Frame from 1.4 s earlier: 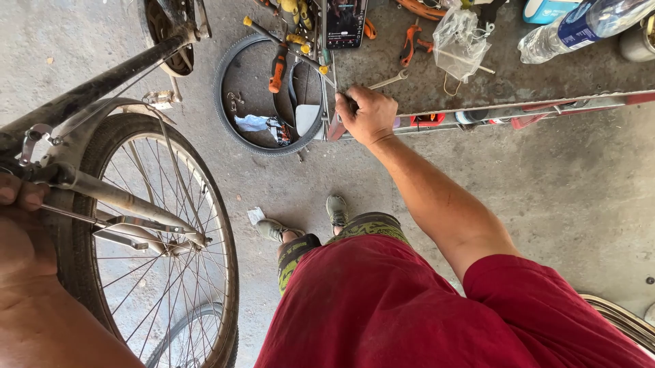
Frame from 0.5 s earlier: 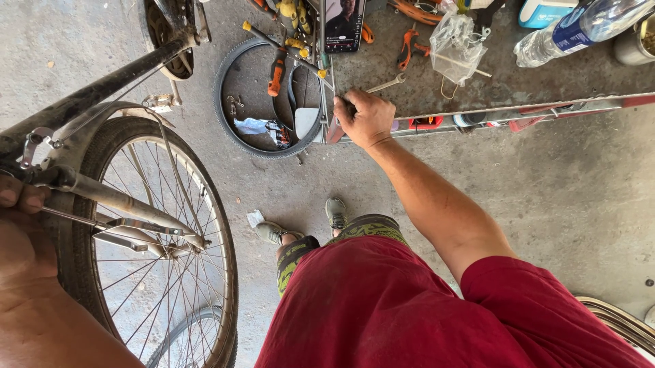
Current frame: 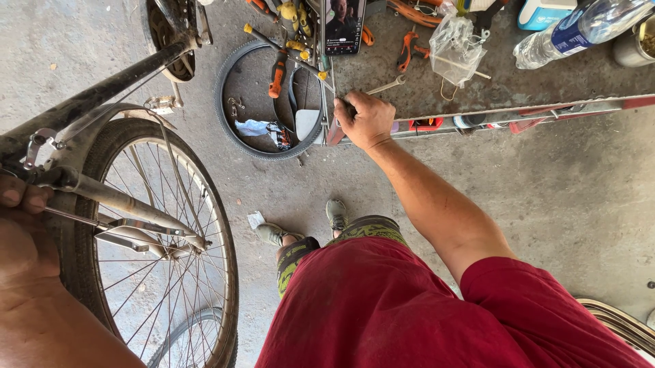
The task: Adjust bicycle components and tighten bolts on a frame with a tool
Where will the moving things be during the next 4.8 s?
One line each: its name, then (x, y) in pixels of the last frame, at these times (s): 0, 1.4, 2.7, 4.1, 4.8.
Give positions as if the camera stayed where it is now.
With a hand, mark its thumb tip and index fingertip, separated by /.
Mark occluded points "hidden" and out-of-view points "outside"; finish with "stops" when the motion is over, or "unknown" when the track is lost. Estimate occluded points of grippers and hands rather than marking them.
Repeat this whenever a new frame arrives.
left hand: outside/(0, 193) outside stops

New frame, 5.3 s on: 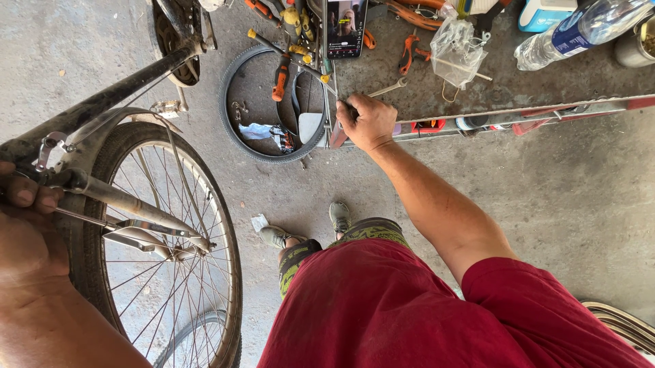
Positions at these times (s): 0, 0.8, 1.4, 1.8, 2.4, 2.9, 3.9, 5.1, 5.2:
old black bicycle: (51, 175) (51, 175) (52, 174) (52, 175) (52, 174) (51, 174) (44, 170) stops

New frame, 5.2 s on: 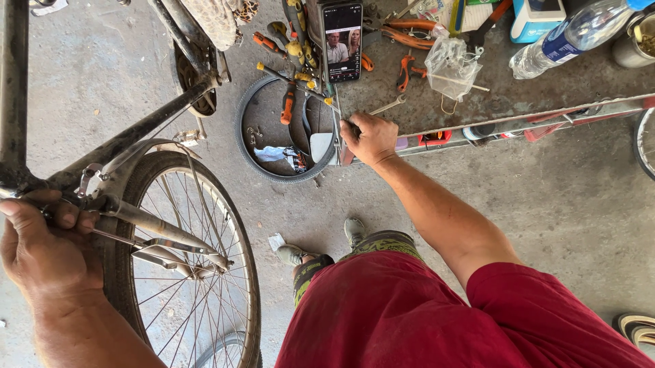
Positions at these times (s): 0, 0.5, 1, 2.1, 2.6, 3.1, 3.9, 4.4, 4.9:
metal brake rod with stirrup: (140, 245) (138, 246) (141, 245) (140, 246) (137, 246) (124, 265) (154, 253) (142, 267) (145, 263)
old black bicycle: (82, 197) (75, 196) (80, 194) (78, 190) (75, 188) (42, 201) (24, 217) (15, 248) (44, 245)
left hand: (0, 201)/(56, 203) (2, 199)/(52, 200) (3, 198)/(55, 200) (5, 198)/(56, 199) (4, 196)/(53, 197) (28, 188)/(50, 198) outside/(29, 173) outside outside/(1, 162)
right hand: (345, 120)/(355, 129) (344, 120)/(354, 130) (343, 121)/(353, 130) (337, 109)/(345, 79) (341, 127)/(343, 113) (316, 139)/(320, 127) (141, 231)/(140, 230) (96, 206)/(103, 218) (106, 201)/(100, 207)

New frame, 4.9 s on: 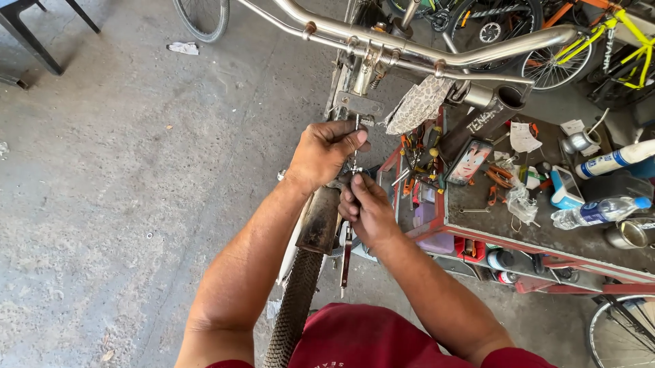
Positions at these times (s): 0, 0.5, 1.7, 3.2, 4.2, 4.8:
metal brake rod with stirrup: (349, 233) (352, 231) (374, 212) (367, 215) (352, 221) (344, 221)
old black bicycle: (334, 184) (330, 185) (344, 151) (335, 178) (330, 181) (333, 176)
left hand: (368, 134)/(368, 129) (370, 133)/(371, 128) (364, 139)/(376, 160) (359, 153)/(356, 155) (368, 146)/(363, 143) (360, 125)/(362, 123)
right hand: (359, 179)/(344, 181) (370, 168)/(340, 182) (401, 147)/(390, 146) (364, 184)/(361, 192) (338, 189)/(338, 191) (338, 173)/(333, 192)

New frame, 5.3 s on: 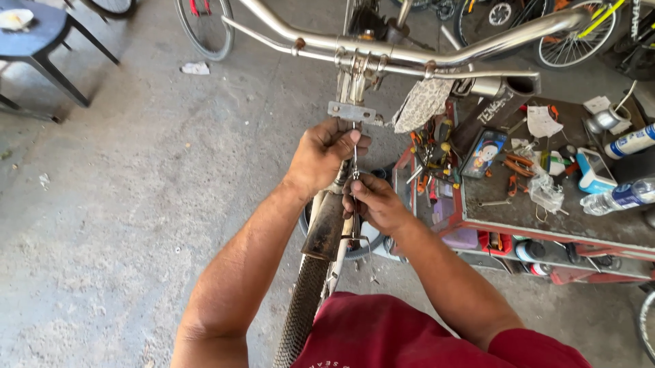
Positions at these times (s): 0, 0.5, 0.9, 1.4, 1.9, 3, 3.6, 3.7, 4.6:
metal brake rod with stirrup: (356, 231) (361, 220) (410, 209) (432, 208) (436, 210) (438, 213) (374, 236) (366, 233) (361, 232)
old black bicycle: (337, 186) (338, 196) (342, 200) (346, 200) (346, 198) (349, 201) (345, 196) (344, 198) (340, 197)
right hand: (356, 182)/(350, 194) (353, 197)/(349, 205) (404, 215)/(399, 206) (426, 218)/(423, 210) (431, 217)/(427, 210) (424, 215)/(428, 202) (365, 191)/(361, 199) (362, 189)/(362, 197) (348, 194)/(351, 204)

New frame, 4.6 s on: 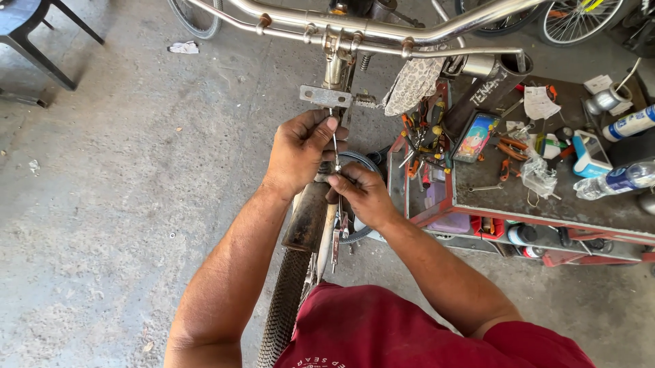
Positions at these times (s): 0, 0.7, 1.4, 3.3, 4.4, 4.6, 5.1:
metal brake rod with stirrup: (341, 218) (340, 225) (356, 223) (357, 206) (376, 224) (363, 218) (364, 214)
orange-handled pliers: (512, 148) (512, 148) (512, 148) hidden (479, 236) (465, 282) (425, 310)
old black bicycle: (321, 182) (312, 183) (344, 162) stops
left hand: (339, 119)/(341, 117) (324, 133)/(319, 134) (425, 274)/(419, 267) (585, 259)/(580, 248) (502, 240)/(491, 214) (492, 306)/(467, 268) (477, 320)/(453, 337)
right hand: (327, 179)/(331, 190) (321, 173)/(332, 183) (337, 180)/(334, 187) (347, 192)/(351, 198) (365, 195)/(365, 206) (354, 193)/(355, 205) (351, 187)/(357, 202)

